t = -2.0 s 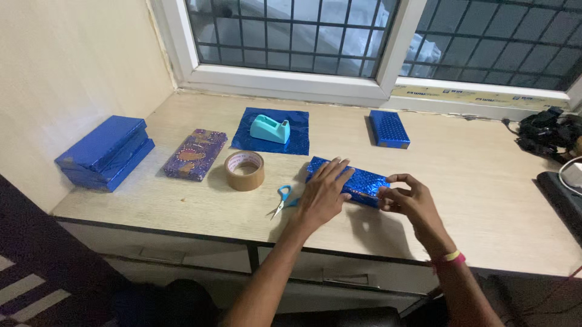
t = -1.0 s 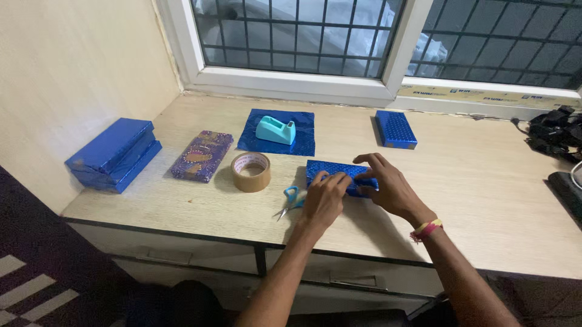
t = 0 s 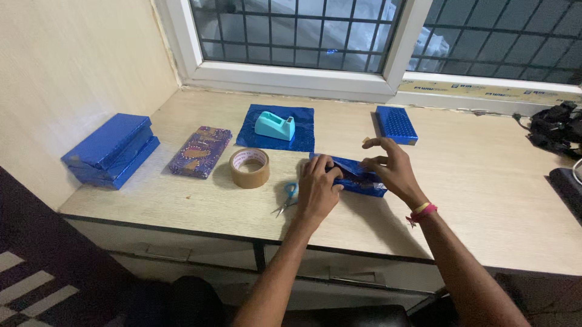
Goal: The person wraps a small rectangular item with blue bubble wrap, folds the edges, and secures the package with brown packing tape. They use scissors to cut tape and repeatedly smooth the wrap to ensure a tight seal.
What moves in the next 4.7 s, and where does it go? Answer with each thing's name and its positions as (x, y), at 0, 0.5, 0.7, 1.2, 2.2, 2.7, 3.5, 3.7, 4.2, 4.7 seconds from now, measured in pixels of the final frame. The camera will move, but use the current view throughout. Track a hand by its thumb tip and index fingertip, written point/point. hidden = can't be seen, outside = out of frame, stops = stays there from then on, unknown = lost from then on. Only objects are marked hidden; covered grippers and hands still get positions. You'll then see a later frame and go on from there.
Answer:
left hand: (344, 188)/(339, 176) (339, 177)/(339, 176) (338, 177)/(338, 175) (332, 176)/(336, 175) (337, 184)/(338, 167) (333, 181)/(341, 165) (338, 184)/(345, 175) (336, 180)/(339, 175) stops
right hand: (366, 160)/(365, 144) (355, 174)/(360, 159) (351, 178)/(359, 162) (348, 180)/(349, 159) (350, 173)/(371, 156) (353, 168)/(376, 156) (362, 164)/(362, 161) (364, 162)/(363, 162) (352, 185)/(355, 169) (356, 187)/(354, 172)

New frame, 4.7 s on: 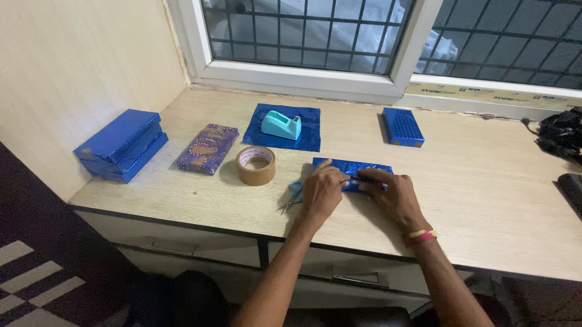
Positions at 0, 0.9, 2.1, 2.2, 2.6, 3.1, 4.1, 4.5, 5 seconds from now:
long box in shiny blue wrap: (352, 175) (357, 173) (366, 173) stops
brown packing tape roll: (256, 165) (256, 165) (260, 166) (264, 162) (288, 164) (290, 171) (284, 170) (286, 171) (270, 166)
left hand: (346, 179)/(347, 178) (343, 179)/(347, 175) (273, 177)/(271, 162) (269, 176)/(270, 163) (282, 180)/(280, 167) (285, 186)/(284, 170) (288, 177)/(280, 165) stops
right hand: (363, 188)/(361, 173) (367, 184)/(361, 179) (363, 186)/(364, 177) (361, 185)/(362, 178) (320, 184)/(326, 164) (311, 170)/(308, 165) (304, 173)/(307, 170) (308, 171)/(313, 164) (306, 178)/(314, 170)

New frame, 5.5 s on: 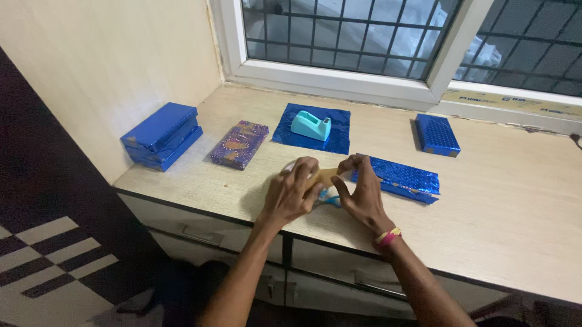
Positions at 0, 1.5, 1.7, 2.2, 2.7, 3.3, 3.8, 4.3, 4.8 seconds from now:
brown packing tape roll: (299, 178) (287, 178) (286, 179) (286, 176) (287, 177) (288, 179) (287, 178) (291, 179) (294, 181)
small blue-handled scissors: (324, 199) (324, 199) (324, 199) (332, 198) (338, 194) (340, 181) (334, 173) (331, 169) (329, 170)
left hand: (318, 184)/(313, 163) (279, 156)/(278, 156) (276, 155)/(277, 155) (282, 161)/(283, 155) (284, 159)/(286, 153) (285, 157)/(286, 148) (289, 157)/(291, 152) (289, 153)/(294, 157) (288, 151)/(297, 151)
right hand: (334, 177)/(348, 164) (316, 149)/(312, 136) (330, 196)/(314, 184) (341, 208)/(328, 190) (347, 195)/(331, 184) (345, 198)/(337, 174) (338, 192)/(331, 171) (340, 180)/(328, 163) (339, 184)/(327, 165)

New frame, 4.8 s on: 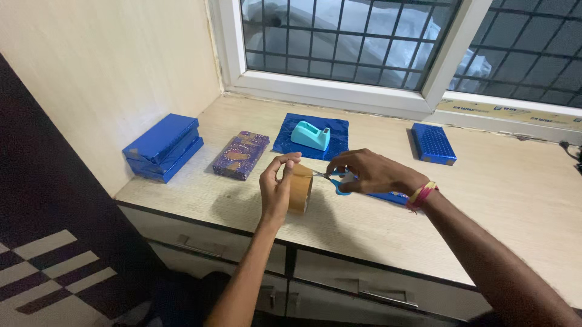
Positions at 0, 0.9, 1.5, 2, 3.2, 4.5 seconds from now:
small blue-handled scissors: (333, 178) (333, 178) (333, 180) (329, 179) (346, 210) (338, 216)
left hand: (293, 160)/(301, 160) (287, 165)/(302, 160) (291, 174)/(305, 165) (293, 175)/(308, 163) (314, 193)/(311, 157) (301, 207)/(297, 169)
right hand: (343, 192)/(330, 174) (340, 188)/(330, 178) (340, 189)/(331, 178) (337, 187)/(326, 175) (355, 212)/(353, 209) (328, 197)/(325, 188)

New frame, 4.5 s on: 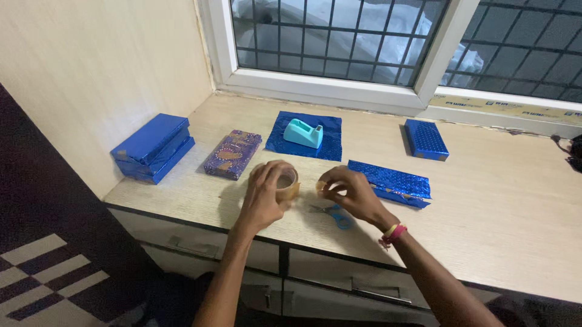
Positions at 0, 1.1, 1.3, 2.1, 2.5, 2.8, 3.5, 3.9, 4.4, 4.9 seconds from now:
small blue-handled scissors: (333, 213) (335, 210) (340, 209) (318, 189) (306, 185) (306, 185) (334, 218) (358, 225) stops
left hand: (295, 205)/(291, 167) (285, 184)/(281, 183) (286, 183)/(282, 183) (282, 194)/(284, 183) (283, 186)/(285, 184) (283, 188)/(284, 185) (274, 195)/(279, 173) (291, 195)/(297, 185) (339, 193)/(347, 180) (362, 189)/(367, 169)
right hand: (322, 195)/(319, 186) (341, 217)/(334, 200) (350, 223)/(340, 201) (327, 202)/(316, 185) (316, 195)/(302, 182) (315, 188)/(300, 181) (332, 209)/(330, 193) (348, 204)/(344, 193) (360, 193)/(357, 188) (387, 194)/(392, 180)

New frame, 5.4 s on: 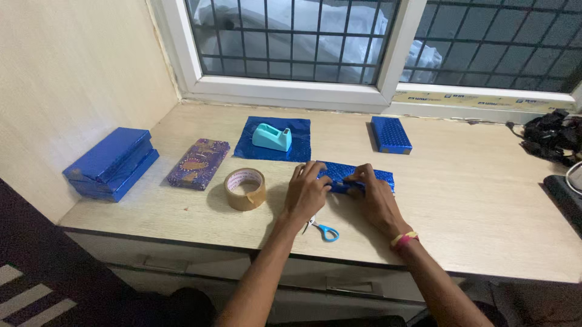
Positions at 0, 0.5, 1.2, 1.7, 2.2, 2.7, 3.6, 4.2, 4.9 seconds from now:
long box in shiny blue wrap: (353, 179) (356, 179) (353, 186) (353, 189) (350, 193) (346, 187) (330, 184) (320, 187) (320, 186)
left hand: (330, 188)/(329, 182) (331, 188)/(325, 184) (342, 202)/(341, 190) (342, 201)/(341, 178) (344, 206)/(345, 173) (337, 196)/(340, 189) (343, 200)/(343, 189) (336, 193)/(335, 198) (334, 196)/(333, 198)
right hand: (350, 187)/(357, 173) (362, 184)/(376, 169) (371, 175)/(380, 167) (371, 177)/(384, 168) (354, 199)/(369, 178) (356, 198)/(373, 174) (356, 197)/(366, 180) (373, 192)/(358, 190) (366, 195)/(351, 192)

